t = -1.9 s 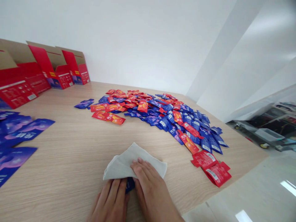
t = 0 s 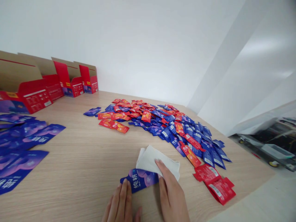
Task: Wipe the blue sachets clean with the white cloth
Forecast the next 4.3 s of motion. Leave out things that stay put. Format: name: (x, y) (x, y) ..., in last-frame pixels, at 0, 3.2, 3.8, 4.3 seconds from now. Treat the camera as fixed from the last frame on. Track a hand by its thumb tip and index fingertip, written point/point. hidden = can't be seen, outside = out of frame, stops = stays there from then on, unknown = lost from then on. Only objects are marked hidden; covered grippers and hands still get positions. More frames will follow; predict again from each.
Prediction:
white cloth: (158, 163) (167, 160) (162, 160) (146, 165)
blue sachet: hidden (142, 177) (141, 177) (141, 184)
right hand: (159, 178)/(153, 163) (169, 176)/(160, 161) (169, 180)/(157, 161) (155, 185)/(139, 169)

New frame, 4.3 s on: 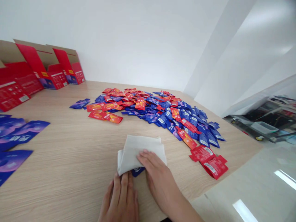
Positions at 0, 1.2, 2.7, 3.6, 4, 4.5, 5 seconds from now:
white cloth: (142, 153) (143, 153) (154, 145) (134, 157) (163, 145) (163, 143) (156, 146)
blue sachet: (138, 170) (139, 170) (137, 164) stops
right hand: (151, 170)/(135, 157) (153, 170)/(137, 157) (151, 159)/(147, 149) (138, 171)/(126, 161) (158, 155)/(153, 146) (158, 153)/(152, 145) (153, 158)/(145, 149)

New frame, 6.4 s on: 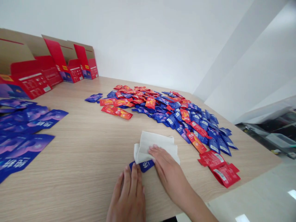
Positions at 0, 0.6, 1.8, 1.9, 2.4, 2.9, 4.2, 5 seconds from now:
white cloth: (156, 147) (163, 151) (166, 155) (174, 155) (163, 153) (150, 154) (174, 150) (176, 148)
blue sachet: (145, 165) (142, 163) (143, 161) (144, 161) (143, 162) hidden (144, 159) (147, 156)
left hand: (140, 188)/(140, 170) (126, 193)/(136, 165) (137, 187)/(137, 164) (137, 187)/(137, 164) (137, 186)/(137, 164) (137, 185)/(138, 170) (133, 186)/(137, 163) (140, 156)/(139, 160)
right hand: (155, 160)/(145, 152) (159, 165)/(151, 155) (164, 169)/(157, 157) (171, 167)/(166, 155) (160, 167)/(154, 155) (150, 171)/(139, 159) (169, 160)/(165, 150) (175, 155)/(170, 150)

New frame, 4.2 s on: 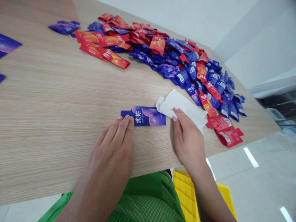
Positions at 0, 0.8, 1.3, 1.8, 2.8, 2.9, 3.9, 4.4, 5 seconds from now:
white cloth: (181, 109) (185, 107) (178, 104) (162, 97) (157, 93) (170, 94) (145, 94) (166, 91) (177, 95)
blue sachet: (143, 117) (148, 113) (146, 118) (142, 109) (138, 100) (149, 97) (147, 98) stops
left hand: (129, 142)/(135, 120) (138, 112)/(137, 117) (143, 132)/(143, 116) (138, 131)/(138, 113) (127, 122)/(127, 104) (128, 122)/(127, 104) (135, 119)/(134, 106) (134, 119)/(133, 103) unknown
right hand: (173, 119)/(169, 110) (183, 114)/(176, 109) (181, 114)/(175, 107) (165, 104)/(157, 95) (146, 101)/(141, 92) (155, 98)/(151, 91) (138, 103)/(130, 96) (157, 96)/(150, 89) (165, 97)/(159, 92)

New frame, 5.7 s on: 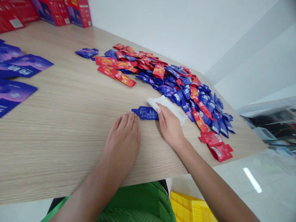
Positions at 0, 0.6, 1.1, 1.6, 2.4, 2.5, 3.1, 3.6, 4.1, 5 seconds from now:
white cloth: (167, 107) (167, 108) (175, 110) (176, 112) (165, 108) (153, 109) (154, 109) (155, 111) (179, 113) (178, 113)
blue sachet: (148, 113) (147, 113) (147, 112) (148, 112) (145, 112) hidden hidden hidden (154, 111) (108, 91)
left hand: (138, 131)/(138, 116) (137, 131)/(138, 116) (136, 132)/(137, 116) (136, 132)/(137, 116) (136, 132)/(137, 116) (136, 132)/(137, 118) (136, 132)/(137, 118) (136, 131)/(137, 117) (140, 124)/(140, 114) (104, 100)/(100, 95)
right hand: (157, 111)/(151, 104) (158, 111)/(153, 104) (165, 112)/(162, 105) (166, 116)/(162, 108) (155, 115)/(149, 106) (145, 119)/(138, 110) (146, 120)/(137, 111) (150, 120)/(141, 112) (172, 112)/(165, 108) (168, 114)/(162, 110)

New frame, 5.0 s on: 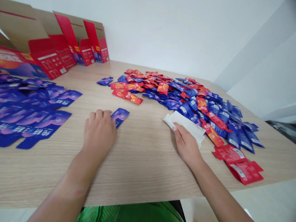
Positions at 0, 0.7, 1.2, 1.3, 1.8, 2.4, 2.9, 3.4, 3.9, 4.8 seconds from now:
white cloth: (185, 126) (184, 126) (184, 126) (184, 126) (183, 126) (180, 131) (180, 131) (180, 131) (182, 126) (160, 129)
blue sachet: (118, 118) (78, 101) (69, 93) (71, 93) stops
blue sachet: hidden hidden hidden hidden hidden (168, 103) (172, 103) (149, 129) (151, 140) (149, 146)
left hand: (116, 119)/(113, 115) (95, 116)/(93, 107) (74, 107)/(76, 99) (76, 107)/(77, 99) (90, 104)/(96, 99) (92, 102)/(100, 102) (97, 103)/(105, 104) (150, 136)/(153, 131) (145, 153)/(153, 136) (133, 168)/(143, 148)
right hand: (174, 128)/(169, 124) (173, 129)/(168, 124) (173, 129)/(168, 124) (173, 129)/(168, 124) (172, 129)/(167, 124) (166, 106)/(166, 99) (173, 98)/(169, 96) (153, 123)/(147, 122) (172, 134)/(172, 125) (163, 144)/(151, 132)

